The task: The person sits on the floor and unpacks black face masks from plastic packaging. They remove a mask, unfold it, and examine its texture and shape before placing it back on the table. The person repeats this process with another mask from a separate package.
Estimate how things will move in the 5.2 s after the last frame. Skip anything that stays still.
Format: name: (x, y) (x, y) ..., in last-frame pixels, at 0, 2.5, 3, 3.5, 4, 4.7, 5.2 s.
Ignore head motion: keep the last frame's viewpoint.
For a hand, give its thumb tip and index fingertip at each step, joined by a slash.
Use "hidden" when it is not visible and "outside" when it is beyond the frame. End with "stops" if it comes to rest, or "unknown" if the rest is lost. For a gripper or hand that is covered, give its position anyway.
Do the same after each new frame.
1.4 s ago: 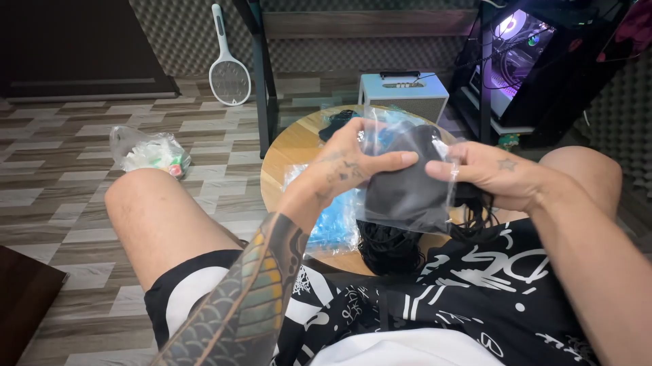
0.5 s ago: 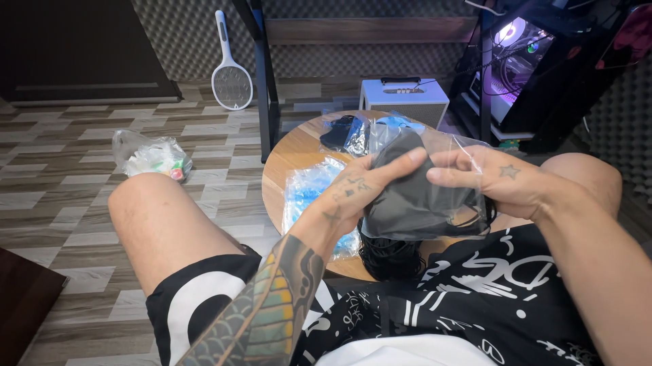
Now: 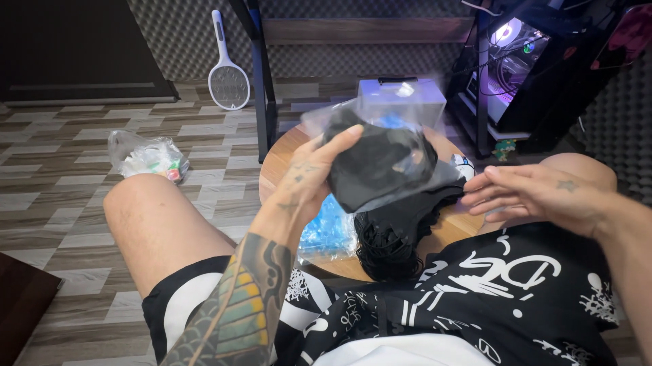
clear plastic bag of black masks: (379, 163) (378, 143) stops
stack of black face masks: hidden hidden hidden hidden (392, 203) (367, 207) (345, 200)
left hand: (359, 132)/(361, 135) (334, 200)/(330, 195) (330, 206)/(328, 199) (333, 206)/(339, 208) (340, 210)/(345, 210) (370, 196)/(350, 185) (339, 193)/(341, 197)

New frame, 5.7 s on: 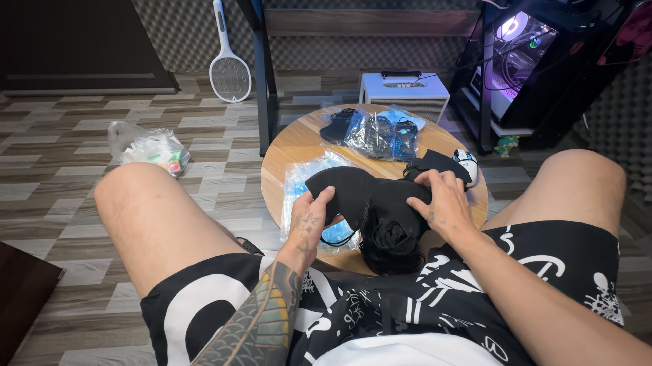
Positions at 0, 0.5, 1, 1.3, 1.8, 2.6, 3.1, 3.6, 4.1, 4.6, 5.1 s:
stack of black face masks: (342, 193) (338, 191) (355, 193) (366, 197) (362, 198) (338, 196) (330, 187) (361, 198) (365, 204) (369, 206) (358, 198)
black face mask: (399, 201) (410, 194) (376, 196) hidden hidden hidden hidden hidden hidden hidden hidden
black face mask: hidden hidden hidden hidden hidden (400, 197) (380, 198) (368, 197) hidden hidden hidden
left hand: (333, 186)/(337, 192) (328, 188)/(327, 186) (352, 178)/(351, 178) (351, 187)/(351, 178) (352, 187)/(352, 194) (333, 187)/(333, 192) (329, 185)/(332, 189) (350, 185)/(357, 195) (347, 178)/(360, 186) (337, 172)/(348, 170) (350, 190)/(351, 195)
right hand: (412, 202)/(418, 185) (433, 177)/(435, 171) (380, 175)/(382, 168) (387, 176)/(384, 172) (396, 170)/(394, 171) (423, 186)/(428, 178) (408, 176)/(406, 169) (382, 179)/(387, 176) (380, 173)/(372, 171) (385, 178)/(374, 176) (393, 161)/(388, 160)

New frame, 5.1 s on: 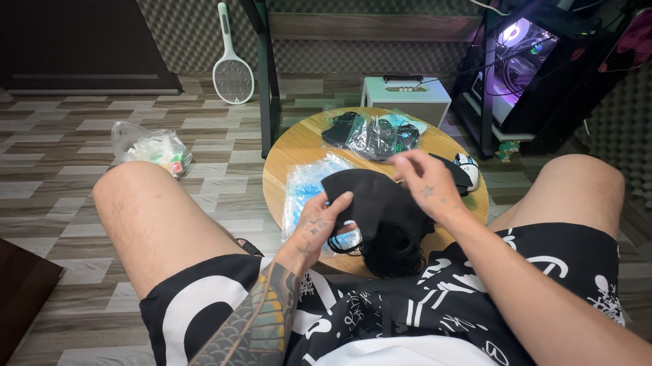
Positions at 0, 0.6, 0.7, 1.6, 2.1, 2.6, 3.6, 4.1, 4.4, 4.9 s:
stack of black face masks: (361, 199) (346, 195) (346, 195) (364, 201) (371, 204) (375, 203) (342, 194) (337, 195) (336, 193) (359, 199)
black face mask: hidden (401, 203) (402, 203) (372, 201) hidden hidden hidden hidden hidden hidden
black face mask: hidden hidden hidden hidden hidden hidden (398, 207) (399, 204) (420, 185) (369, 198)
left hand: (353, 191)/(353, 196) (338, 190)/(342, 191) (338, 189)/(342, 191) (359, 193)/(360, 202) (345, 173)/(365, 192) (338, 172)/(351, 176) (332, 187)/(333, 193) (326, 187)/(325, 190) (326, 188)/(322, 188) (351, 183)/(354, 190)
right hand: (396, 163)/(391, 162) (413, 201)/(420, 185) (416, 197)/(423, 185) (385, 183)/(387, 178) (386, 184)/(389, 180) (391, 176)/(383, 172) (406, 178)/(407, 172) (413, 204)/(424, 186) (442, 171)/(447, 167) (386, 180)/(387, 174)

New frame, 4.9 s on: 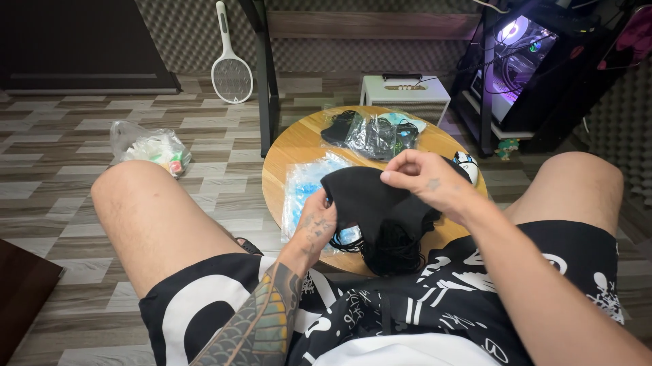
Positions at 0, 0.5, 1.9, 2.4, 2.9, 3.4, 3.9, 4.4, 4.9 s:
stack of black face masks: (359, 197) (368, 202) (376, 198) (350, 187) (345, 187) (346, 187) (345, 187) (342, 182) (364, 199)
black face mask: hidden hidden hidden hidden (396, 206) (400, 205) (409, 193) (380, 207) (370, 198)
left hand: (351, 181)/(354, 189) (334, 169)/(354, 189) (336, 167)/(354, 178) (345, 184)/(347, 193) (339, 185)/(342, 192) (340, 184)/(342, 192) (338, 184)/(340, 192) (346, 185)/(347, 196) (367, 188)/(368, 202)
right hand: (385, 179)/(387, 173) (386, 183)/(388, 177) (387, 166)/(380, 165) (404, 172)/(405, 172) (410, 205)/(421, 189) (416, 197)/(427, 186) (431, 176)/(428, 170) (396, 182)/(394, 173) (382, 178)/(385, 175)

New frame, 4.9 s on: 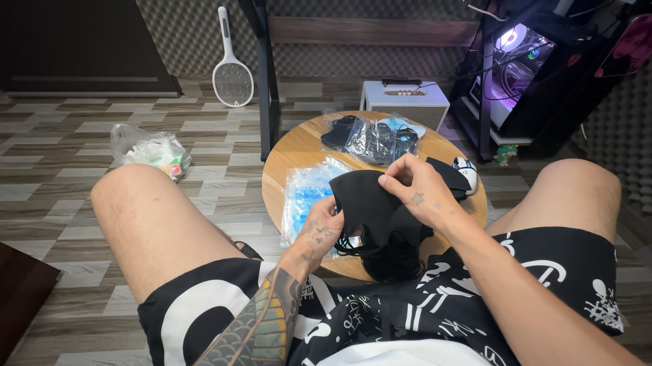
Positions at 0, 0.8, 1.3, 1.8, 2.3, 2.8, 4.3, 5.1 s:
stack of black face masks: (365, 203) (378, 208) (378, 205) (356, 190) (350, 192) (348, 192) (369, 204) (374, 213)
black face mask: hidden hidden hidden hidden (400, 210) (411, 201) hidden hidden
left hand: (368, 192)/(369, 206) (341, 173)/(351, 170) (340, 175)/(349, 170) (351, 194)/(348, 196) (346, 193)/(345, 195) (343, 193)/(343, 194) (360, 188)/(363, 188) (339, 179)/(351, 176)
right hand: (383, 183)/(386, 179) (392, 177)/(383, 175) (392, 175)/(383, 167) (406, 161)/(401, 157) (416, 211)/(425, 195) (434, 185)/(438, 182) (385, 178)/(389, 169) (391, 187)/(382, 183)

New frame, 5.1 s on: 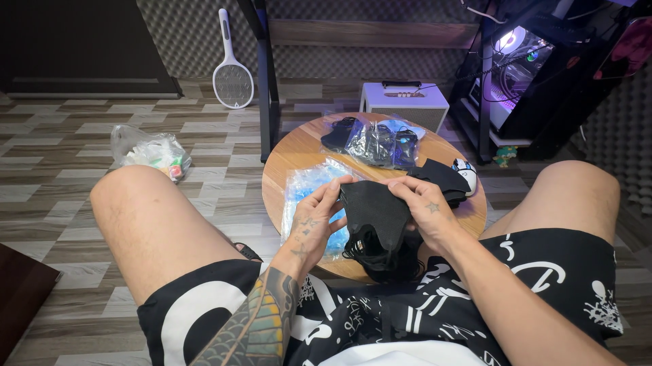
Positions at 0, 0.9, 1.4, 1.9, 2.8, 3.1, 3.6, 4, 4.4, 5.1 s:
stack of black face masks: (375, 213) (350, 199) (350, 200) (335, 198) (370, 209) (369, 209) (377, 211) (372, 213) (370, 215) (354, 201)
black face mask: hidden hidden (402, 208) (417, 187) (376, 205) hidden hidden hidden hidden hidden
left hand: (339, 180)/(352, 177) (344, 193)/(343, 195) (343, 194)/(342, 197) (330, 192)/(328, 197) (354, 179)/(365, 196) (364, 191)/(369, 198) (342, 175)/(345, 170) (339, 175)/(344, 173) (336, 176)/(345, 177) (357, 194)/(354, 200)
right hand: (391, 188)/(382, 184) (408, 190)/(414, 181) (415, 206)/(424, 192) (432, 173)/(434, 166) (384, 185)/(390, 182) (381, 183)/(386, 176) (391, 183)/(385, 181) (385, 187)/(375, 187) (384, 188)/(375, 186) (399, 169)/(397, 168)

